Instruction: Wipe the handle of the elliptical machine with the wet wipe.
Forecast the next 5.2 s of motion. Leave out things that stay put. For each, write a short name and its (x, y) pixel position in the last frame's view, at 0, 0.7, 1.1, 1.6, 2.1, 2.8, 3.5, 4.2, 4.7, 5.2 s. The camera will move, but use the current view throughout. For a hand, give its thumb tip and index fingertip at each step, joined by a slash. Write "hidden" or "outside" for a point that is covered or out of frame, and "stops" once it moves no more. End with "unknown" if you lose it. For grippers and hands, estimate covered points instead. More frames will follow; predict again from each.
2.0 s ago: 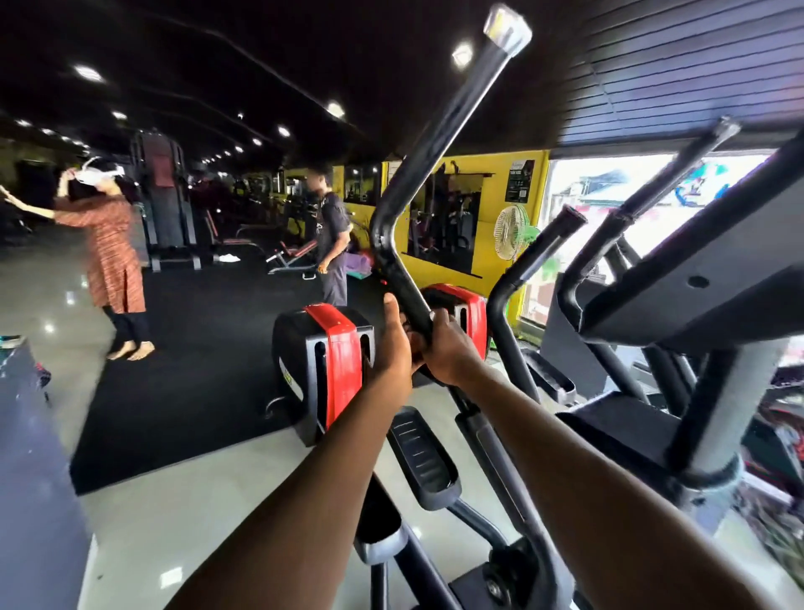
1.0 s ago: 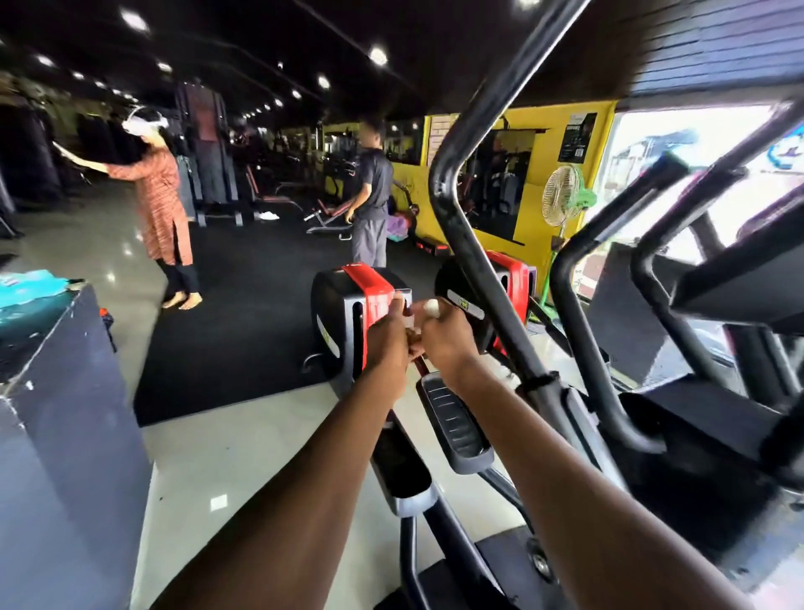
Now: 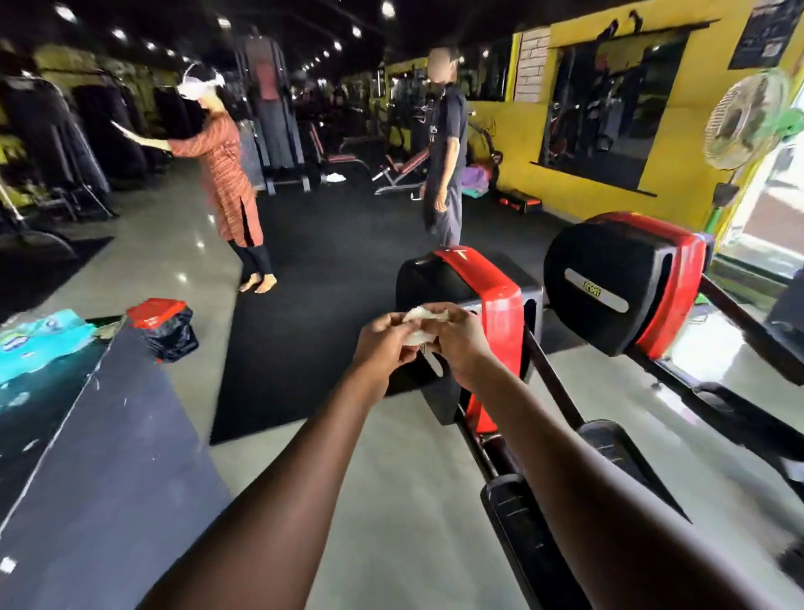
white wet wipe: (422, 326) (317, 231) (324, 211) (338, 190) (381, 181) (479, 176) (560, 184) (704, 190) outside outside
left hand: (418, 321)/(418, 323) (312, 225)/(312, 222) (318, 207)/(320, 203) (337, 188)/(337, 181) (383, 176)/(382, 173) (481, 171)/(485, 174) (567, 176)/(566, 178) (713, 184)/(703, 183) outside outside
right hand: (415, 323)/(414, 317) (317, 226)/(320, 227) (324, 203)/(325, 209) (342, 186)/(342, 188) (387, 183)/(385, 178) (476, 175)/(479, 176) (565, 184)/(564, 182) (715, 183)/(718, 179) outside outside

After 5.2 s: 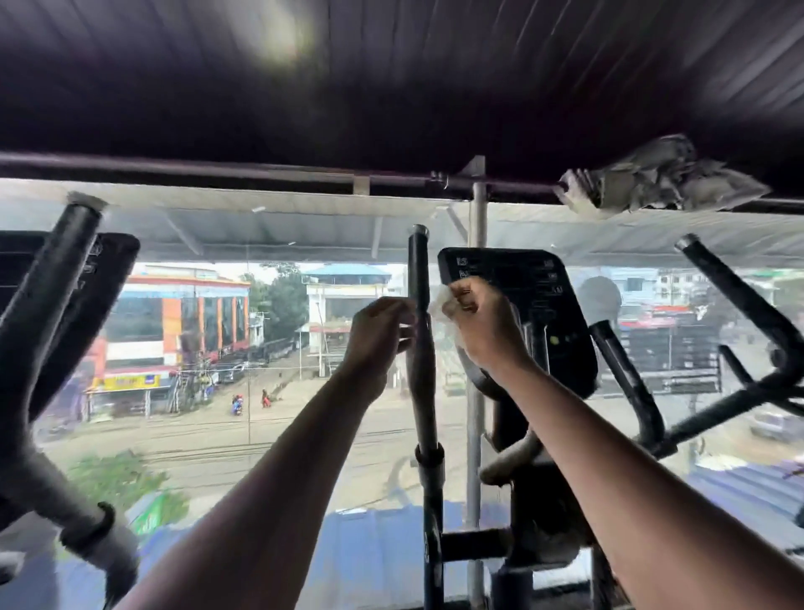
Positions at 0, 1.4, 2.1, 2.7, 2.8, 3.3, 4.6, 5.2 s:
white wet wipe: (441, 306) (411, 256) (420, 282) (426, 317) (420, 347) (446, 393) hidden (448, 445)
left hand: (408, 311)/(421, 308) (406, 265)/(411, 245) (410, 278)/(413, 263) (412, 324)/(413, 307) (411, 331)/(413, 312) (417, 361)/(422, 360) (411, 419)/(428, 425) (419, 433)/(432, 434)
right hand: (442, 294)/(443, 293) (413, 252)/(408, 251) (425, 289)/(414, 280) (429, 329)/(421, 317) (425, 352)/(418, 343) (437, 381)/(441, 384) (438, 444)/(433, 423) (436, 433)/(438, 442)

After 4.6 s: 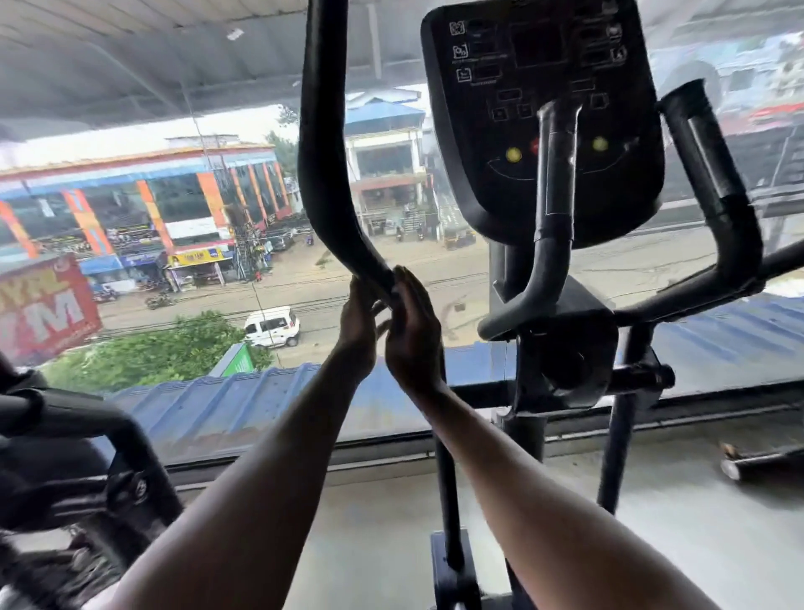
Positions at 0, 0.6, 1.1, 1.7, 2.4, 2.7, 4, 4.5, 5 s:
white wet wipe: hidden (421, 305) (363, 288) (318, 246) (355, 293) (373, 302) hidden (440, 243) (398, 264)
left hand: (366, 276)/(391, 282) (381, 292)/(398, 293) (352, 293)/(368, 281) (320, 265)/(344, 259) (342, 281)/(363, 276) (365, 293)/(380, 288) unknown
right hand: (401, 306)/(398, 279) (404, 292)/(408, 302) (354, 287)/(372, 293) (326, 246)/(317, 240) (361, 299)/(358, 284) (376, 312)/(377, 297) unknown

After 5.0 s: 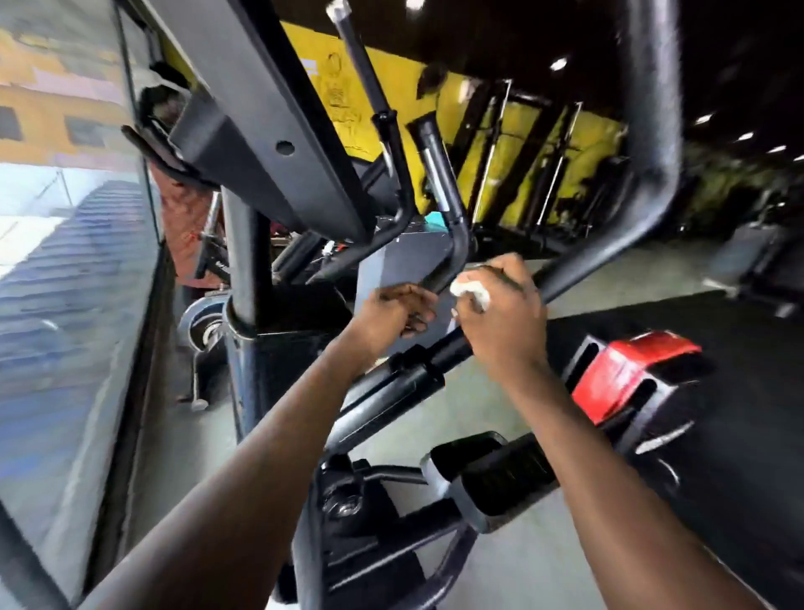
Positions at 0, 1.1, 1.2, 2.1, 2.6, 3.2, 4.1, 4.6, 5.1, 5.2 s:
white wet wipe: (470, 293) (584, 261) (478, 330) (626, 189) (614, 222) (638, 61) (653, 42) (648, 40) outside outside
left hand: (409, 312)/(435, 306) (515, 251)/(544, 276) (518, 251)/(548, 275) (592, 155)/(629, 192) (592, 121)/(642, 151) (590, 21)/(668, 52) outside outside outside outside
right hand: (469, 292)/(462, 279) (556, 283)/(547, 263) (491, 330)/(477, 315) (634, 218)/(617, 200) (619, 219)/(600, 218) (648, 90)/(629, 81) (669, 52)/(651, 40) (664, 22)/(644, 22) outside outside

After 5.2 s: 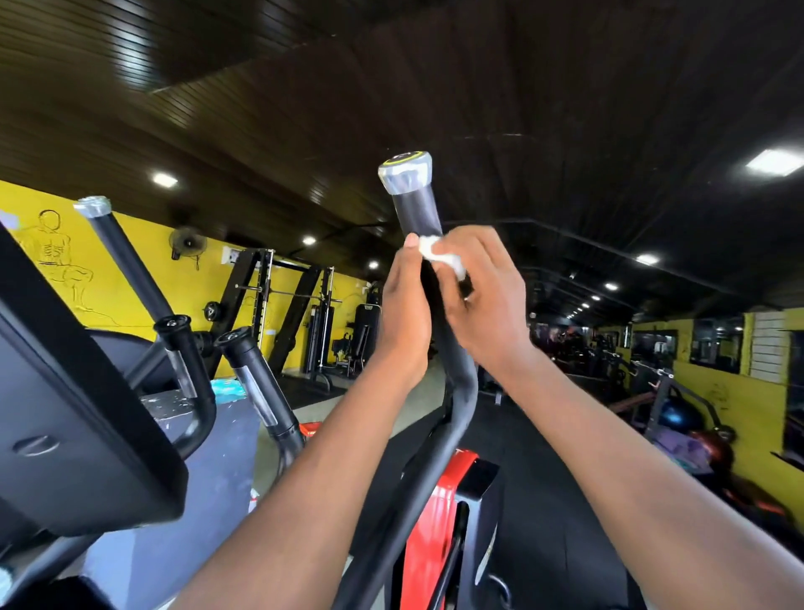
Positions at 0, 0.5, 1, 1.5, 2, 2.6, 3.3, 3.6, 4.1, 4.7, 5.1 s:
white wet wipe: (441, 255) (453, 400) (433, 425) (405, 503) (364, 607) (475, 527) (495, 497) (450, 475) (371, 439) (317, 432) (254, 363)
left hand: (422, 235)/(442, 244) (423, 349)/(448, 352) (408, 383)/(450, 417) (368, 430)/(420, 469) (333, 473)/(382, 528) (493, 539)/(487, 511) (481, 499)/(488, 493) (444, 469)/(446, 467) (364, 442)/(366, 436) (312, 417)/(318, 421) (280, 390)/(281, 378)
right hand: (449, 258)/(440, 247) (466, 408)/(450, 396) (439, 445)/(422, 434) (405, 512)/(383, 495) (354, 593)/(346, 586) (488, 536)/(473, 521) (497, 503)/(494, 490) (450, 482)/(456, 473) (374, 440)/(369, 430) (310, 424)/(300, 414) (259, 357)/(246, 335)

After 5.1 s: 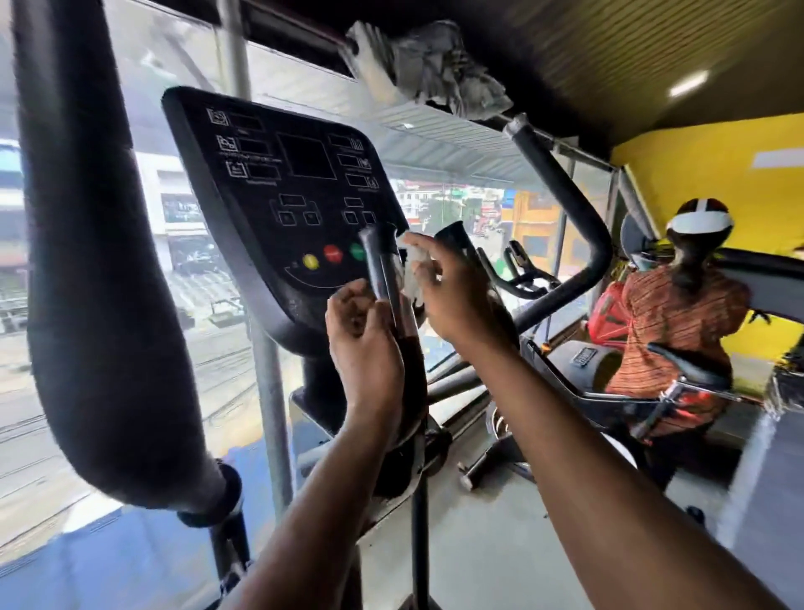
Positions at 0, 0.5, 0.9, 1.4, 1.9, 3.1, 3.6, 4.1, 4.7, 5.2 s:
white wet wipe: (413, 270) (398, 252) (373, 238) (387, 262) (370, 267) (380, 251) (373, 293) (397, 363) (398, 383) hidden
left hand: (383, 304)/(379, 288) (372, 302)/(386, 286) (344, 288)/(391, 290) (341, 282)/(363, 276) (346, 281)/(355, 273) (334, 293)/(369, 289) (340, 316)/(392, 322) (320, 358)/(367, 350) (386, 398)/(396, 377) (404, 377)/(383, 347)
right hand: (415, 264)/(402, 235) (401, 279)/(392, 246) (371, 299)/(350, 257) (379, 304)/(380, 250) (367, 250)/(364, 250) (374, 277)/(384, 231) (373, 324)/(381, 264) (388, 391)/(416, 336) (386, 438)/(372, 396) (421, 416)/(410, 421)

